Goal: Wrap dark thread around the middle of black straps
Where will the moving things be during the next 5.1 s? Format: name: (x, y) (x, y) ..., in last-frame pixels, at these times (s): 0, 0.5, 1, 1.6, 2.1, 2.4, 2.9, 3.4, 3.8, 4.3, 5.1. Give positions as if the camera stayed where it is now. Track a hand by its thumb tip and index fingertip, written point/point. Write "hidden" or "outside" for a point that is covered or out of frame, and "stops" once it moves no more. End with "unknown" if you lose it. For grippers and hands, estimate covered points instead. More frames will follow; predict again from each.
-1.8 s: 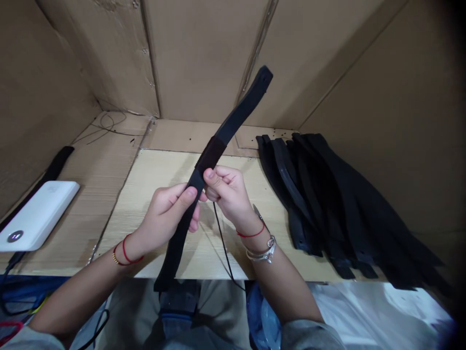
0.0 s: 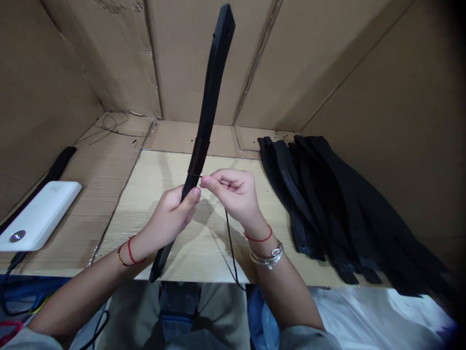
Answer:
curved black strap: (195, 170) (198, 171) (197, 172) (199, 173) (205, 190) (209, 192) (203, 185) (201, 179) (208, 188) (201, 179) (200, 185)
dark thread: (229, 231) (227, 234) (227, 229) (226, 229) (221, 240) (223, 257) (220, 233) (220, 238) (221, 253) (221, 235) (224, 242)
left hand: (203, 187)/(193, 204) (207, 191)/(190, 206) (206, 188)/(192, 210) (202, 189)/(195, 212) (193, 206)/(184, 237) (199, 204)/(202, 248) (209, 204)/(210, 217) (198, 204)/(203, 225) (199, 209)/(206, 239) (209, 195)/(205, 206) (194, 205)/(200, 225)
right hand: (198, 178)/(206, 193) (196, 187)/(201, 201) (202, 179)/(204, 191) (205, 177)/(207, 190) (208, 205)/(193, 189) (212, 210)/(198, 201) (196, 177)/(204, 188) (208, 181)/(195, 189) (215, 191)/(192, 192) (194, 181)/(199, 189) (205, 186)/(184, 187)

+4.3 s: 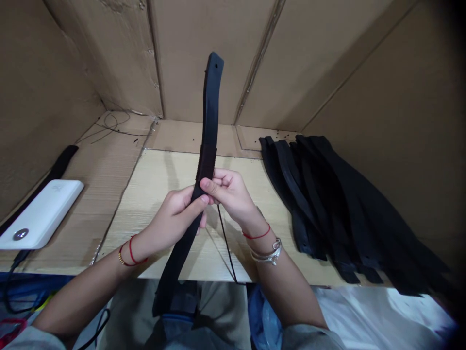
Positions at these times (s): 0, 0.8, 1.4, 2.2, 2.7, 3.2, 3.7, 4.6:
curved black strap: (205, 179) (204, 185) (205, 179) (200, 176) (210, 182) (201, 184) (209, 188) (203, 181)
dark thread: (224, 234) (228, 241) (226, 234) (228, 237) (230, 243) (225, 236) (228, 245) (223, 237)
left hand: (213, 194)/(208, 206) (198, 205)/(204, 225) (212, 197)/(211, 208) (199, 189)/(205, 211) (203, 197)/(217, 225) (203, 190)/(212, 209) (199, 198)/(214, 234) (208, 195)/(208, 213)
right hand: (198, 181)/(203, 189) (209, 186)/(188, 187) (206, 174)/(211, 189) (206, 177)/(210, 191) (215, 183)/(195, 185) (202, 181)/(206, 194) (216, 195)/(192, 202) (207, 177)/(212, 194)

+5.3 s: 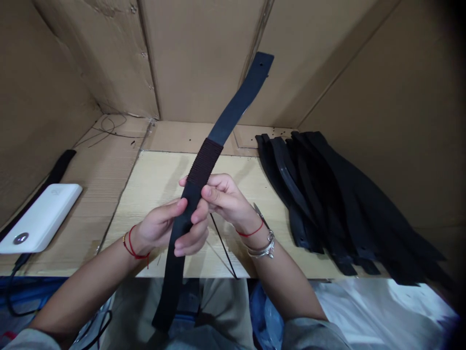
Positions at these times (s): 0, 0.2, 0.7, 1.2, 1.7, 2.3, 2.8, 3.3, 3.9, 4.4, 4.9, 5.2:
curved black strap: (197, 181) (197, 174) (200, 166) (202, 167) (203, 168) (206, 175) (198, 175) (200, 173) (192, 180) (191, 177) stops
dark thread: (220, 238) (220, 234) (222, 230) (229, 228) (227, 229) (228, 241) (224, 229) (223, 229) (220, 232) (225, 241) (223, 235) (226, 234)
left hand: (189, 196)/(194, 224) (192, 185)/(206, 213) (197, 182)/(206, 199) (195, 179)/(203, 199) (193, 180)/(199, 205) (194, 186)/(213, 222) (204, 192)/(204, 215) (200, 185)/(207, 209) (187, 179)/(185, 190) (198, 180)/(195, 178) stops
right hand: (200, 188)/(181, 190) (200, 178)/(200, 192) (205, 167)/(210, 185) (205, 167)/(219, 187) (214, 171)/(223, 191) (203, 175)/(203, 184) (198, 174)/(212, 194) (200, 165)/(205, 186) (191, 173)/(203, 194) (190, 171)/(194, 187) (193, 172)/(199, 187) (194, 171)/(202, 185)

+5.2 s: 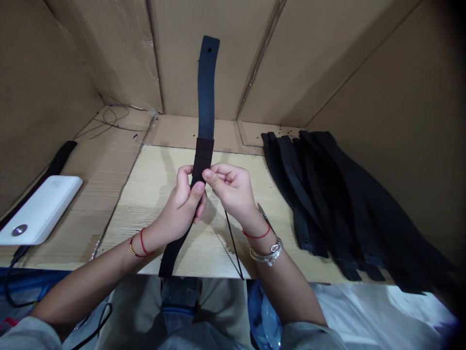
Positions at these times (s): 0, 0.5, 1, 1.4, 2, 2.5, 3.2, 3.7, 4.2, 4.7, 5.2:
curved black strap: (200, 173) (195, 174) (192, 175) (193, 174) (192, 180) (200, 183) (199, 170) (192, 168) (193, 169) (206, 182) (206, 176)
dark thread: (232, 236) (231, 240) (225, 233) (224, 231) (217, 238) (221, 240) (223, 234) (223, 233) (222, 235) (223, 242) (227, 234)
left hand: (206, 180)/(202, 178) (200, 176)/(194, 181) (189, 167)/(193, 178) (189, 168)/(190, 179) (187, 174)/(205, 193) (194, 178)/(199, 210) (198, 177)/(205, 195) (190, 169)/(201, 187) (187, 170)/(201, 193) (193, 182)/(209, 218) (216, 199)/(206, 213)
right hand: (200, 168)/(207, 184) (196, 173)/(205, 189) (200, 174)/(199, 184) (202, 172)/(199, 181) (195, 184)/(196, 182) (196, 196)/(183, 185) (198, 170)/(201, 181) (196, 169)/(195, 178) (202, 170)/(198, 183) (211, 186)/(190, 185) (203, 176)/(200, 179)

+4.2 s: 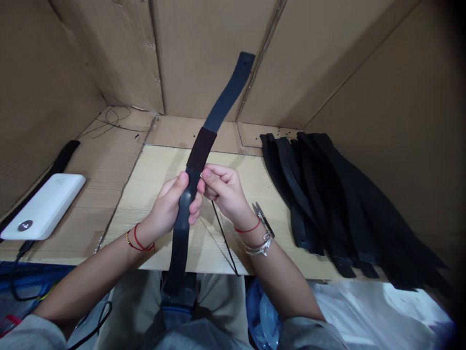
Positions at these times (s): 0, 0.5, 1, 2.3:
curved black strap: (194, 167) (206, 179) (206, 173) (207, 172)
left hand: (189, 168)/(201, 190) (194, 179)/(209, 213) (215, 195)/(206, 210) (202, 186)/(208, 212)
right hand: (203, 168)/(199, 181) (211, 182)/(191, 182) (204, 174)/(200, 177) (216, 172)/(196, 182)

